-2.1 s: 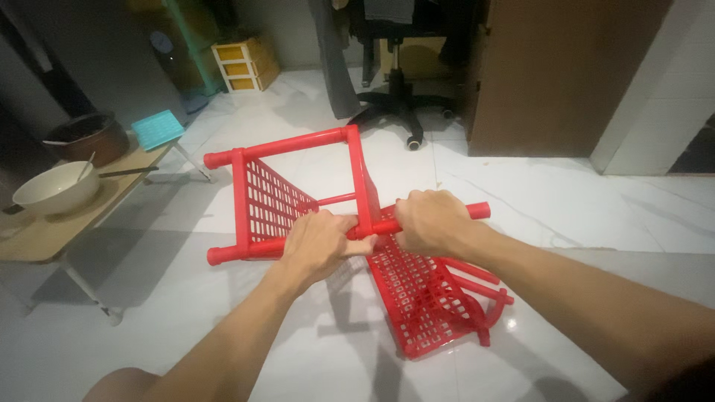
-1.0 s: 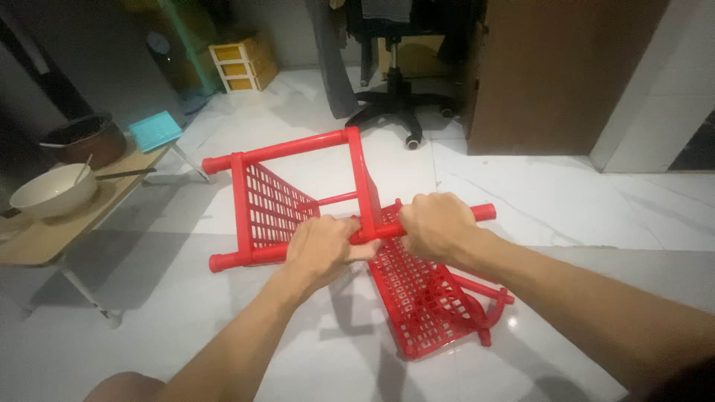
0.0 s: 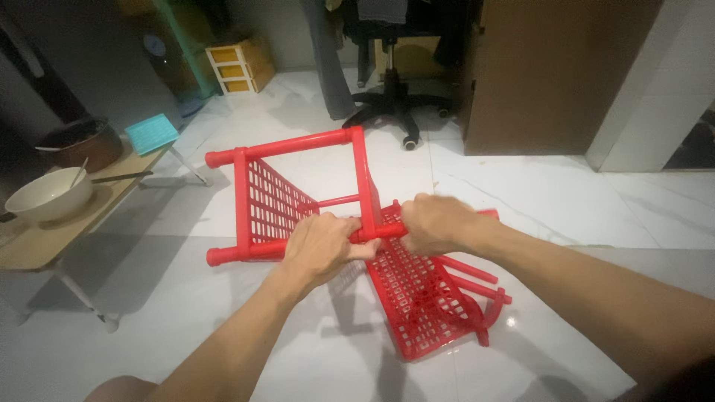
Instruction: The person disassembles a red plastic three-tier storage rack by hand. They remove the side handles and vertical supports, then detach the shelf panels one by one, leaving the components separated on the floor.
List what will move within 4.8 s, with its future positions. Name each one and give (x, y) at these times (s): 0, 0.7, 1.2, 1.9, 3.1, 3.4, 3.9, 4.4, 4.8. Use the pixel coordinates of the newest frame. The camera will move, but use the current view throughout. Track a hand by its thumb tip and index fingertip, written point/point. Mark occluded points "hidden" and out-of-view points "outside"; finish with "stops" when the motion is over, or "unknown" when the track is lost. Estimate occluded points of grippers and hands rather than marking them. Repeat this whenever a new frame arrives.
red plastic rack frame with two shelves: (303, 200) (300, 203) (299, 204) (283, 205) (332, 205) (339, 208) (334, 203) (338, 210) (358, 206)
red plastic support tube: (438, 223) (439, 218) (457, 209) hidden (388, 388) stops
red plastic foot cap: (216, 159) (212, 166) (211, 167) (184, 208) (236, 180) (242, 192) (236, 185) (239, 195) (256, 191)
left hand: (384, 249)/(347, 244) (385, 246)/(356, 242) (380, 249)/(351, 245) (363, 223)/(342, 224) (401, 255)/(396, 228) (358, 231)/(349, 220) (276, 225)/(261, 219) (289, 214)/(273, 212) (286, 196)/(250, 183)
right hand: (414, 241)/(424, 236) (418, 235)/(427, 229) (424, 223)/(441, 217) (446, 310)/(444, 304) (394, 211)/(399, 198) (407, 210)/(406, 200) (395, 204)/(397, 197) (402, 203)/(402, 198) (420, 200)/(417, 198)

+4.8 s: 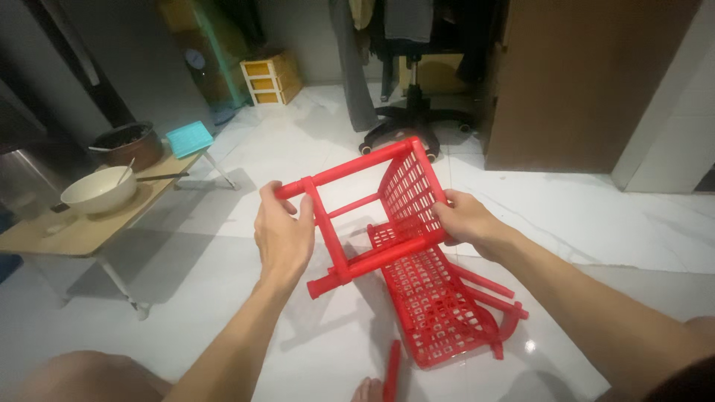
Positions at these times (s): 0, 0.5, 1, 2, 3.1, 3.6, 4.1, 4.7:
red plastic rack frame with two shelves: (374, 210) (370, 216) (370, 221) (399, 220) (410, 231) (409, 235) (415, 224) (410, 227)
red plastic foot cap: (280, 192) (286, 197) (279, 204) (338, 214) (360, 225) (351, 230) (365, 280) (414, 326)
left hand: (307, 197)/(275, 184) (314, 207)/(280, 185) (317, 208)/(303, 202) (351, 217)/(339, 218) (371, 222)/(367, 232) (359, 219)/(369, 240) (372, 287)/(368, 297) (409, 313)/(411, 323)
right hand: (435, 206)/(432, 205) (433, 211)/(429, 208) (431, 216)/(428, 211) (453, 184)/(463, 178) (397, 186)/(391, 199) (409, 190)/(400, 202) (432, 172)/(425, 183) (427, 176)/(420, 187)

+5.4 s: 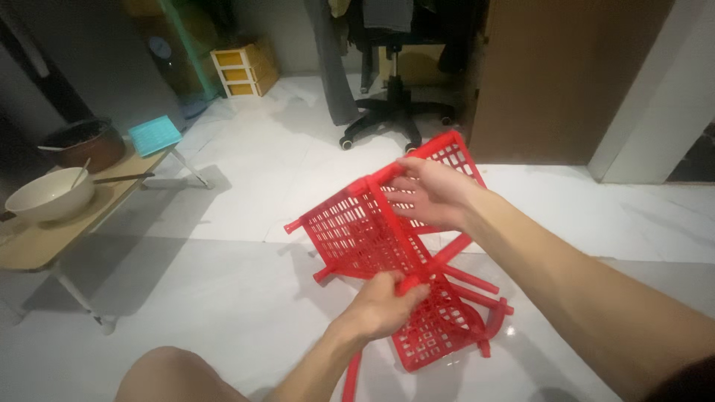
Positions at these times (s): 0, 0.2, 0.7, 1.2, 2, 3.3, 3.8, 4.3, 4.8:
red plastic rack frame with two shelves: (389, 214) (381, 202) (389, 175) (380, 172) (375, 175) (366, 179) (363, 174) (374, 178) (377, 180)
left hand: (427, 285)/(417, 291) (410, 266)/(399, 266) (377, 229)/(375, 233) (355, 200)/(343, 207) (341, 186)/(330, 216) (333, 193)/(329, 226) (327, 194)/(332, 233) (340, 197)/(335, 230) (346, 199)/(340, 229)
right hand: (400, 159)/(385, 172) (400, 171)/(388, 181) (395, 220)/(391, 210) (369, 200)/(370, 194) (367, 205)/(369, 200) (368, 216)/(370, 204) (374, 207)/(380, 192) (382, 213)/(388, 199) (384, 214)/(386, 196)

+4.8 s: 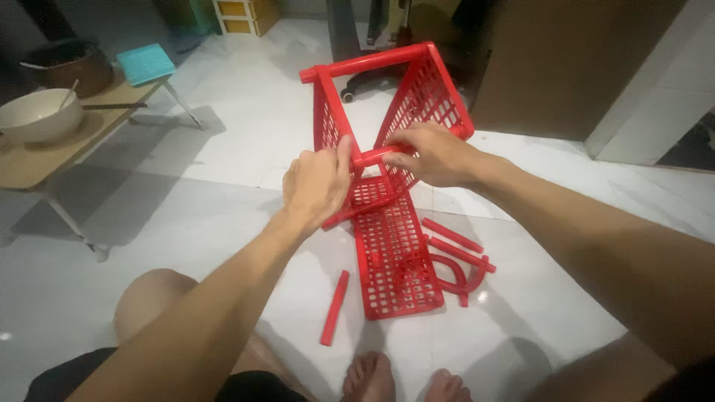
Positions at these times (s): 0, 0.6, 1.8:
left hand: (349, 140)/(338, 173) (337, 143)/(332, 183) (325, 155)/(337, 201)
right hand: (385, 161)/(388, 145) (383, 169)/(383, 160) (384, 185)/(380, 174)

